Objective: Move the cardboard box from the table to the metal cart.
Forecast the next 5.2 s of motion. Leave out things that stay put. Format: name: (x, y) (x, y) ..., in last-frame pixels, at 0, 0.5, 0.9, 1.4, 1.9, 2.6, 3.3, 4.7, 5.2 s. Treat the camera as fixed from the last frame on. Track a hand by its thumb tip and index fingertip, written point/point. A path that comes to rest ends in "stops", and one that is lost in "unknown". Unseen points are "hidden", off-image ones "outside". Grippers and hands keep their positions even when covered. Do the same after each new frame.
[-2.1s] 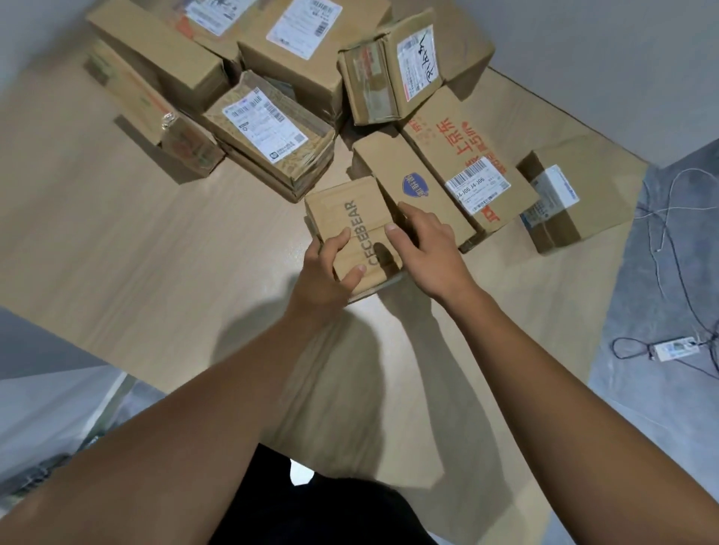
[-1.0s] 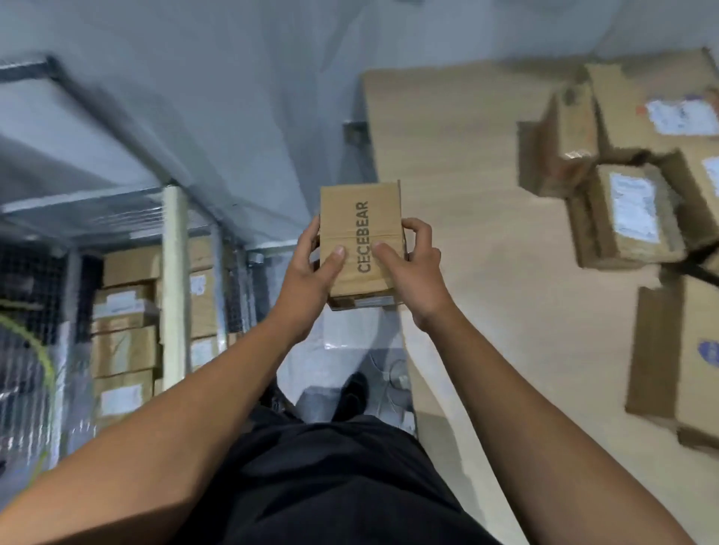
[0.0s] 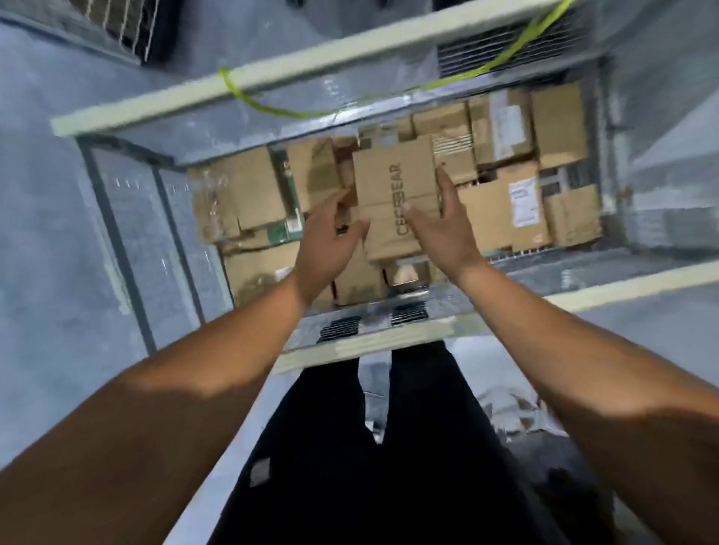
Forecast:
CECEBEAR cardboard box: (398, 199) (370, 163) (361, 161) stops
left hand: (366, 219)/(352, 194) (344, 179)/(330, 165) (345, 182)/(337, 161) (411, 214)/(397, 188) outside/(692, 483) outside outside outside outside
right hand: (401, 210)/(432, 171) (371, 168)/(391, 146) (363, 166)/(384, 158) (459, 196)/(492, 159) outside outside outside outside outside

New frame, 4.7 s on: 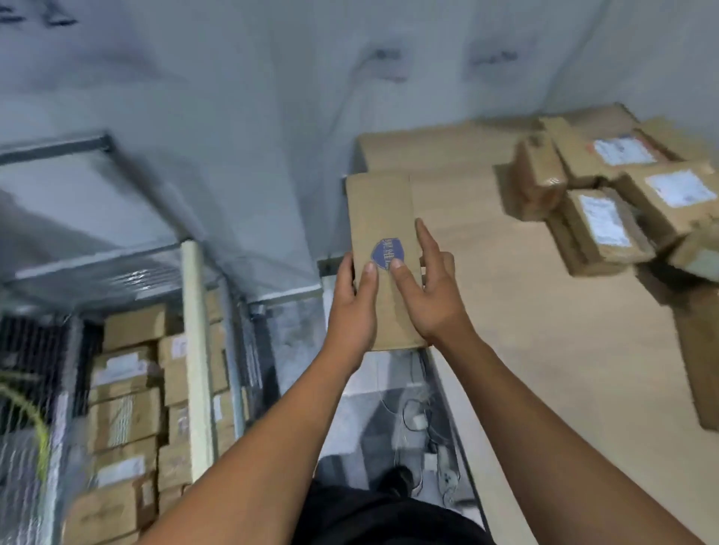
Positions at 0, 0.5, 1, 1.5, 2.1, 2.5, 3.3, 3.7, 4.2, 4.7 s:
long box with blue shield sticker: (385, 258) (33, 354) (95, 452) (111, 468) stops
left hand: (369, 262)/(365, 246) (27, 364)/outside (88, 492)/(91, 500) (114, 482)/(101, 505) (90, 484)/(91, 510) (88, 388)/(73, 396) (453, 228)/(437, 216) (561, 240)/(552, 233) (608, 254)/(607, 247) (585, 247)/(585, 251)
right hand: (395, 259)/(420, 219) (39, 346)/(32, 314) (93, 444)/(80, 435) (101, 462)/(94, 452) (98, 430)/(106, 422) (140, 334)/(137, 312) (488, 236)/(502, 223) (589, 285)/(607, 284) (648, 265)/(672, 274) (622, 236)/(627, 253)

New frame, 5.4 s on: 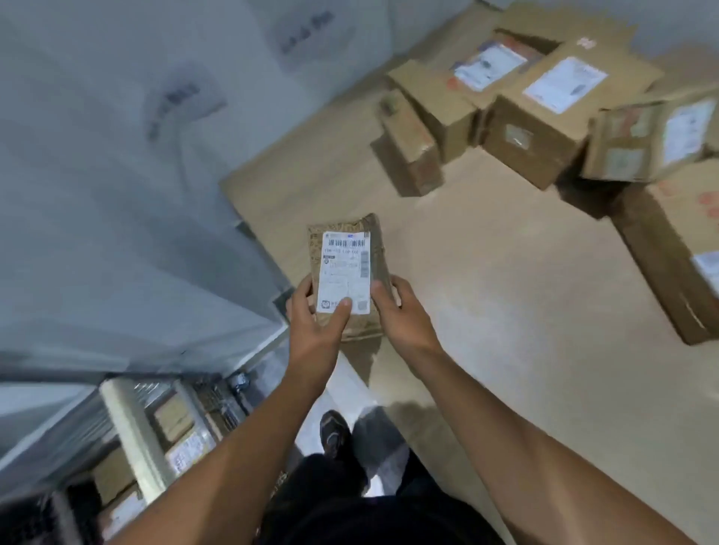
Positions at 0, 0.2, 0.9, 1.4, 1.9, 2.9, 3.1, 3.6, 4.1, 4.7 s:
worn flat box with white label: (347, 275) (235, 325) outside outside outside outside stops
long box with red Chinese print: (680, 247) (680, 247) (680, 247) (680, 247) (680, 247) (680, 247) (680, 247) (680, 247) (714, 244) (662, 262)
left hand: (347, 300)/(316, 273) (232, 352)/(195, 336) outside outside outside outside (91, 466)/(79, 438) (448, 303)/(421, 254) (662, 343)/(646, 298) (631, 322)/(606, 279)
right hand: (373, 281)/(378, 273) (249, 328)/(259, 311) outside outside outside (67, 480)/(74, 436) (144, 388)/(161, 340) (512, 288)/(540, 245) outside (688, 290)/outside

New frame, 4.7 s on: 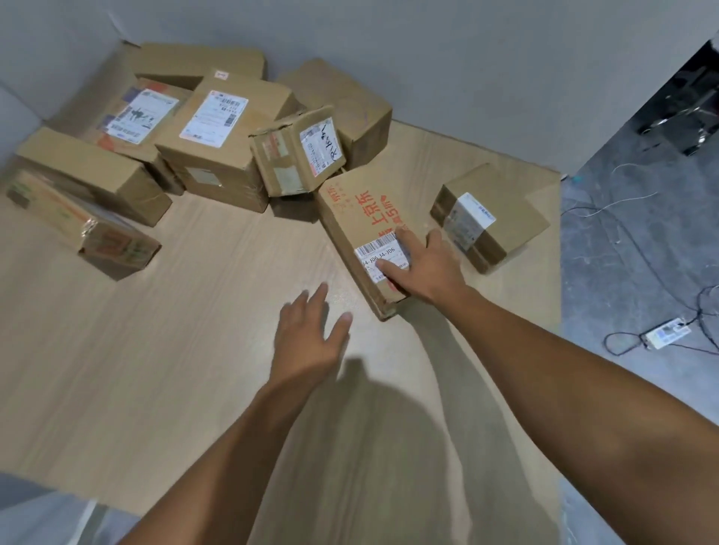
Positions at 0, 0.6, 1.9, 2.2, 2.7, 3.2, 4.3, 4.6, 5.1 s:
long box with red Chinese print: (371, 236) (368, 339) outside outside outside outside outside stops
left hand: (345, 312)/(321, 281) (337, 376)/(303, 346) outside outside outside outside outside outside (60, 338)/(42, 302)
right hand: (379, 259)/(399, 227) (365, 374)/(399, 339) outside outside outside outside outside outside (190, 328)/(234, 280)

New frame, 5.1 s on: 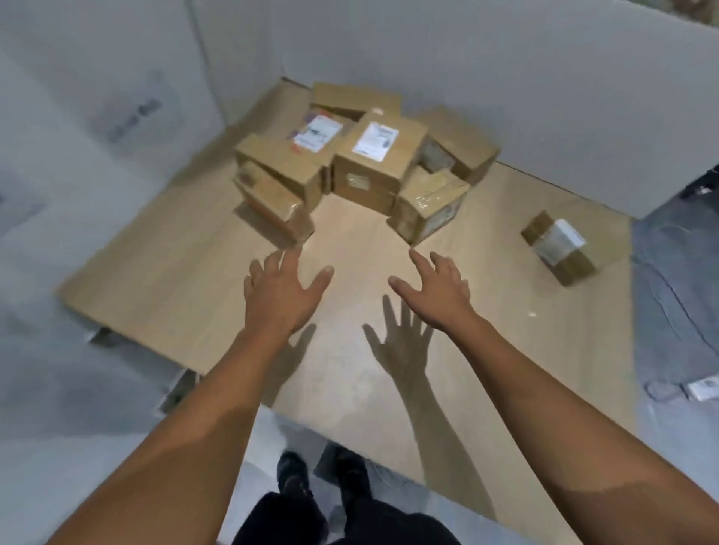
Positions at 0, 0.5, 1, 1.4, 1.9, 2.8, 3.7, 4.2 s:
large box with white label and small sticker: (379, 155) (379, 155) (382, 160) (372, 186) (369, 272) outside outside outside
left hand: (326, 265)/(296, 245) (368, 209)/(352, 189) (401, 161)/(386, 143) (392, 194)/(376, 176) (338, 266)/(317, 252) outside outside outside
right hand: (393, 276)/(411, 251) (397, 239)/(424, 219) (385, 259)/(406, 243) (400, 237)/(408, 237) (389, 284)/(385, 273) outside outside outside

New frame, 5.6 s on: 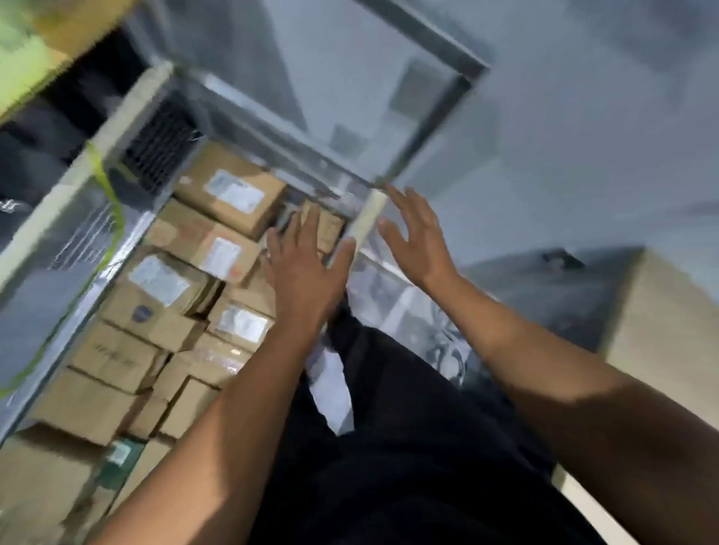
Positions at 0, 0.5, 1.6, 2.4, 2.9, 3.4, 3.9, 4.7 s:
small flat box with orange stripe: outside outside outside (460, 343) (278, 291) (290, 263) (295, 228) (297, 221)
left hand: (348, 238)/(311, 205) (621, 433)/(624, 383) outside (459, 378)/(436, 327) (244, 293)/(223, 293) (269, 260)/(264, 269) (289, 237)/(274, 248) (290, 249)/(268, 244)
right hand: (380, 220)/(391, 191) (648, 473)/(661, 466) (692, 529)/(710, 538) (467, 369)/(512, 312) (313, 290)/(318, 231) (295, 208)/(292, 197) (298, 229)/(292, 207) (299, 214)/(303, 192)

